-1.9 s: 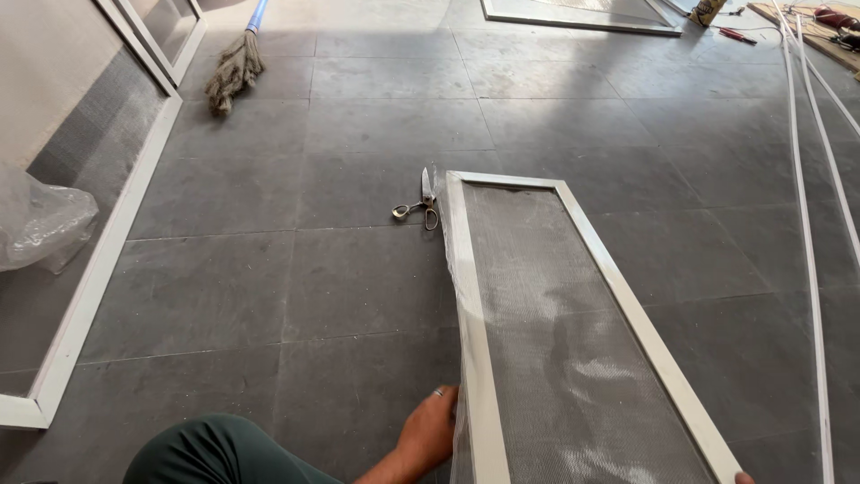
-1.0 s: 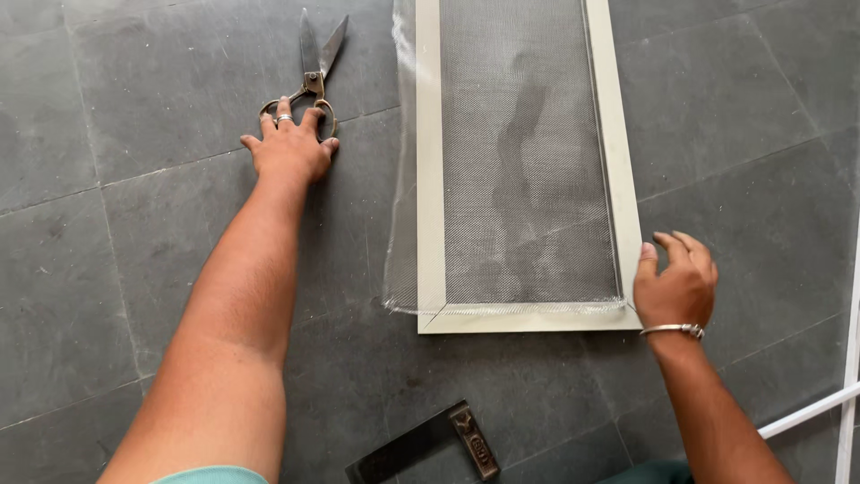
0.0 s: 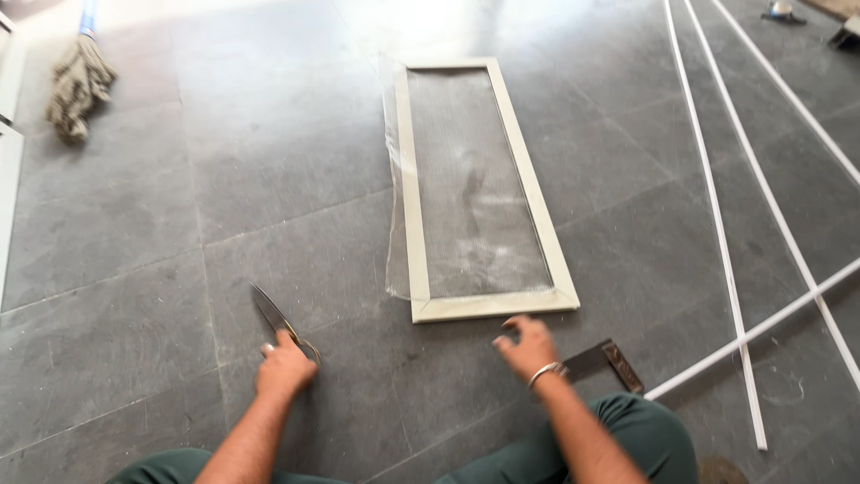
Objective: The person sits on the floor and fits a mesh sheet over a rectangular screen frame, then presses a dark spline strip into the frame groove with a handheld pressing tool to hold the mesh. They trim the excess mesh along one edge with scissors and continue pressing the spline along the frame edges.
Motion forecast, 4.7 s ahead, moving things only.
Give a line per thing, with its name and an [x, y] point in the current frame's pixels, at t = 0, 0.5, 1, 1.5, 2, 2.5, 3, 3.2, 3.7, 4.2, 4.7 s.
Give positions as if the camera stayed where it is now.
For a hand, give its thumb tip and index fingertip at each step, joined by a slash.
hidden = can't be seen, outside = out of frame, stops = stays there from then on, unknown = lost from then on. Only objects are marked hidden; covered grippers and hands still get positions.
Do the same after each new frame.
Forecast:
large brass-handled scissors: [286, 331] [407, 385] [449, 378] [436, 378] [457, 396] [472, 360] [428, 341] stops
long narrow mesh strip: [395, 188] [395, 188] [395, 188] [395, 188] [395, 188] [395, 188] [396, 204] [396, 213] stops
left hand: [309, 362]/[281, 338] [424, 397]/[400, 378] [395, 378]/[383, 375] [414, 366]/[415, 378] [424, 346]/[438, 342] [431, 287]/[405, 286] [411, 307]/[412, 311] stops
right hand: [499, 343]/[509, 325] [425, 390]/[432, 390] [448, 392]/[452, 380] [431, 409]/[439, 387] [469, 393]/[453, 392] [470, 373]/[451, 384] [428, 384]/[428, 389] [427, 383]/[430, 386] [423, 378]/[426, 382] [414, 372]/[419, 373] [415, 374]/[424, 375]

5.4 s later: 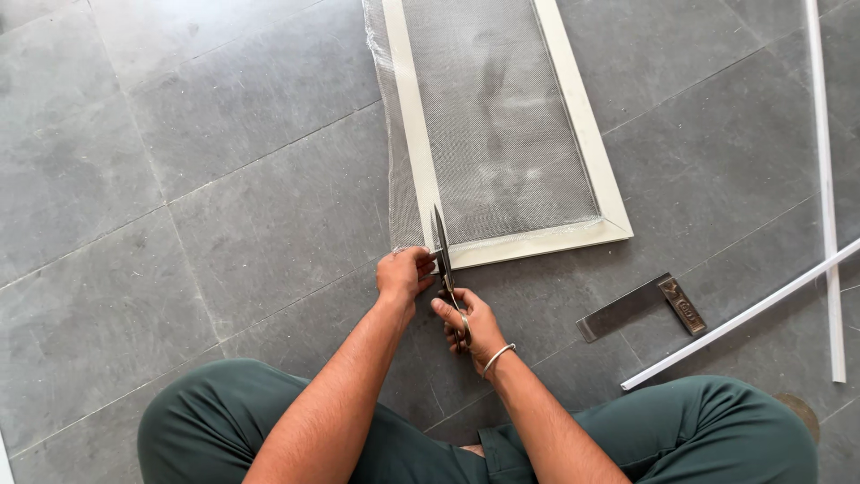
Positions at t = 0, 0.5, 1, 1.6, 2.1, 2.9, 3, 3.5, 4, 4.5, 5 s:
large brass-handled scissors: [449, 280] [451, 280] [448, 275] [444, 257] [440, 244] [438, 214] [436, 208] [436, 207] [433, 197] [433, 196] [430, 184]
long narrow mesh strip: [392, 124] [394, 123] [393, 120] [392, 115] [391, 106] [387, 93] [388, 90] [388, 85] [387, 81] [385, 77] [381, 72]
left hand: [421, 250]/[423, 251] [422, 253]/[424, 254] [424, 246]/[425, 250] [423, 242]/[427, 248] [423, 234]/[417, 240] [409, 204]/[398, 204] [408, 201]/[397, 201] [399, 191]/[389, 194] [398, 185]/[388, 187] [396, 184]/[387, 187] [392, 177]/[383, 181]
right hand: [433, 303]/[441, 300] [435, 304]/[445, 303] [430, 301]/[435, 308] [428, 279]/[439, 293] [421, 263]/[433, 278] [424, 235]/[433, 250] [422, 229]/[431, 244] [416, 225]/[428, 239] [412, 218]/[427, 232] [410, 212]/[429, 227] [409, 198]/[421, 214]

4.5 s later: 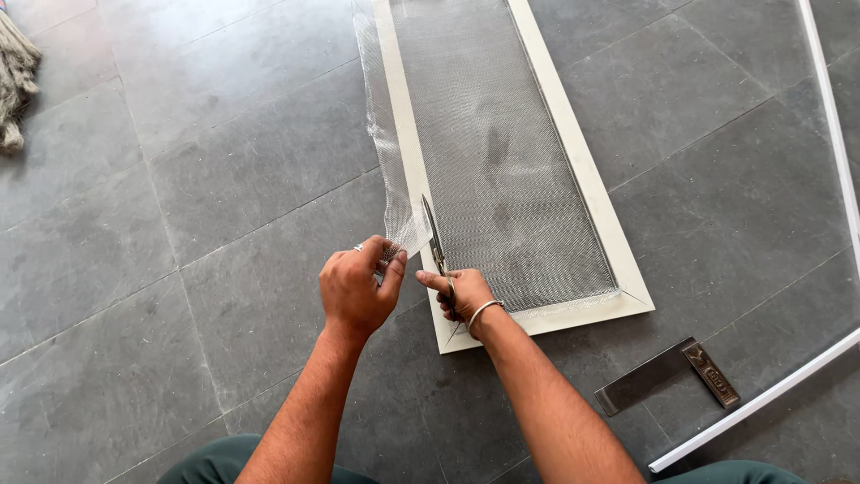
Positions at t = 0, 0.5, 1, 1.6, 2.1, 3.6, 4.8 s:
large brass-handled scissors: [439, 257] [437, 243] [435, 238] [433, 245] [429, 233] [427, 230] [417, 204]
long narrow mesh strip: [388, 148] [384, 144] [386, 156] [380, 179] [380, 184] [372, 174] [359, 165]
left hand: [400, 253]/[391, 255] [396, 247]/[386, 251] [393, 247]/[385, 252] [377, 246]/[373, 249] [357, 235]/[358, 244] [356, 235]/[360, 244] [259, 228]/[267, 231]
right hand: [417, 274]/[436, 287] [416, 259]/[429, 273] [415, 251]/[426, 267] [418, 261]/[427, 282] [417, 247]/[425, 268] [411, 244]/[421, 256] [397, 212]/[412, 232]

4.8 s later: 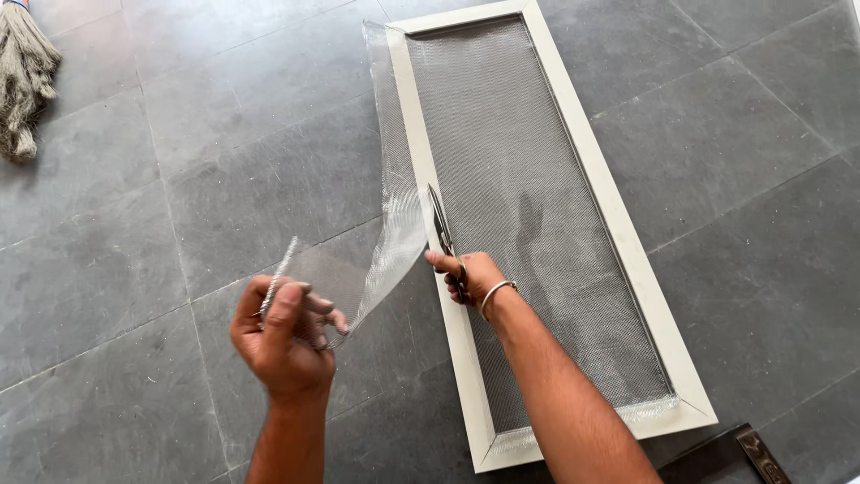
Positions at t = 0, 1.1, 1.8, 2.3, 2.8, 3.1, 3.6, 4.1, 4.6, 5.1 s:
large brass-handled scissors: [447, 246] [436, 204] [431, 179] [428, 170] [427, 161] [429, 168] [427, 158] [424, 144] [421, 134] [417, 118]
long narrow mesh strip: [400, 222] [374, 205] [386, 216] [388, 223] [390, 224] [391, 231] [394, 233] stops
left hand: [288, 290]/[296, 292] [151, 285]/[167, 290] [201, 322]/[193, 343] [201, 334]/[193, 354] [201, 336]/[192, 356] [203, 336]/[195, 356] [203, 337]/[198, 359] [205, 338]/[201, 359] stops
right hand: [426, 255]/[440, 274] [416, 216]/[428, 236] [413, 192]/[428, 214] [409, 185]/[423, 209] [411, 168]/[424, 198] [409, 180]/[426, 203] [406, 167]/[423, 189] [404, 152]/[421, 175] [401, 141]/[419, 163] [397, 125]/[416, 147]

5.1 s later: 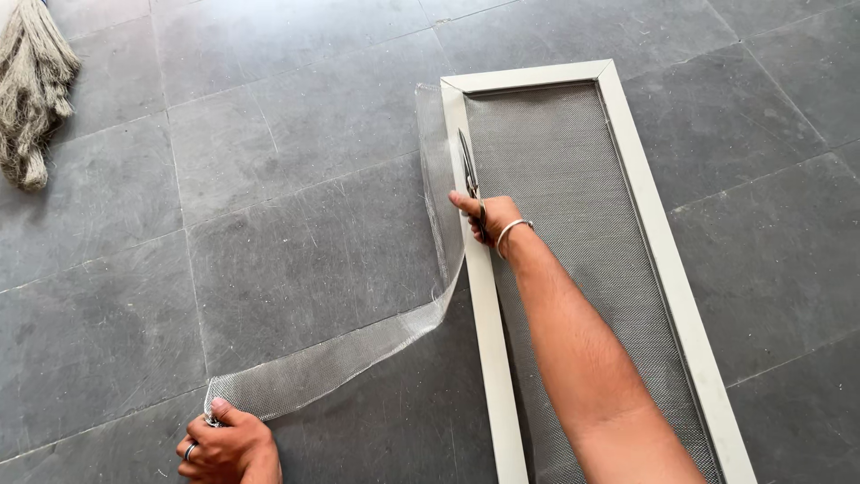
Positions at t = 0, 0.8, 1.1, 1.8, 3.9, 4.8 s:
large brass-handled scissors: [473, 186] [465, 159] [467, 150] [461, 126] [435, 149] [426, 125]
long narrow mesh strip: [433, 313] [431, 316] [431, 317] [430, 317] [351, 323] [385, 246]
left hand: [218, 403]/[210, 427] [215, 404]/[211, 427] [212, 403]/[210, 426] [211, 404]/[211, 427] [89, 284]/[33, 284] [368, 144]/[382, 151]
right hand: [451, 193]/[467, 214] [447, 164]/[458, 192] [445, 156]/[459, 182] [445, 123]/[457, 156] [417, 153]/[425, 180] [418, 126]/[412, 162]

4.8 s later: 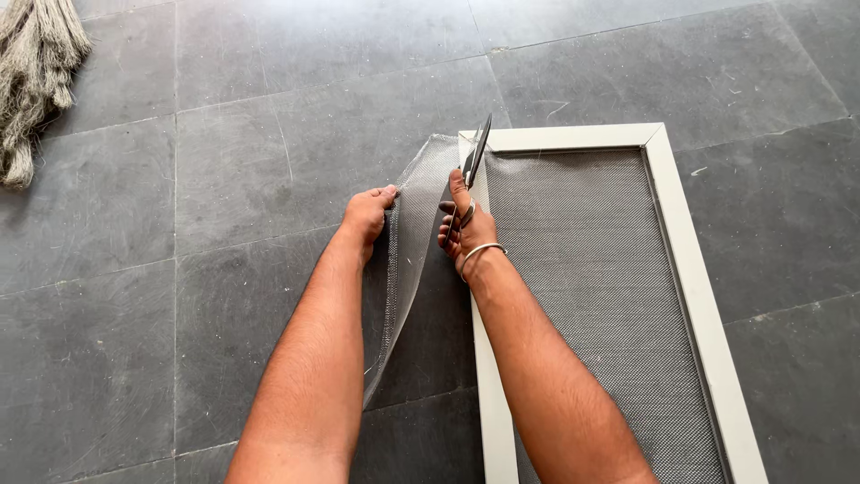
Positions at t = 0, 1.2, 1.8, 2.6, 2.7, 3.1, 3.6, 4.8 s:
white screen frame with mesh: [605, 336] [605, 336] [605, 336] [594, 444] [602, 455] outside outside outside
large brass-handled scissors: [469, 177] [459, 179] [642, 374] outside outside stops
long narrow mesh strip: [399, 289] [406, 263] [353, 327] hidden hidden hidden hidden hidden
left hand: [396, 181]/[411, 190] [397, 182]/[402, 190] [372, 243]/[360, 228] outside outside outside outside outside
right hand: [458, 172]/[443, 206] [440, 162]/[441, 197] [525, 358]/[531, 351] outside outside outside outside outside

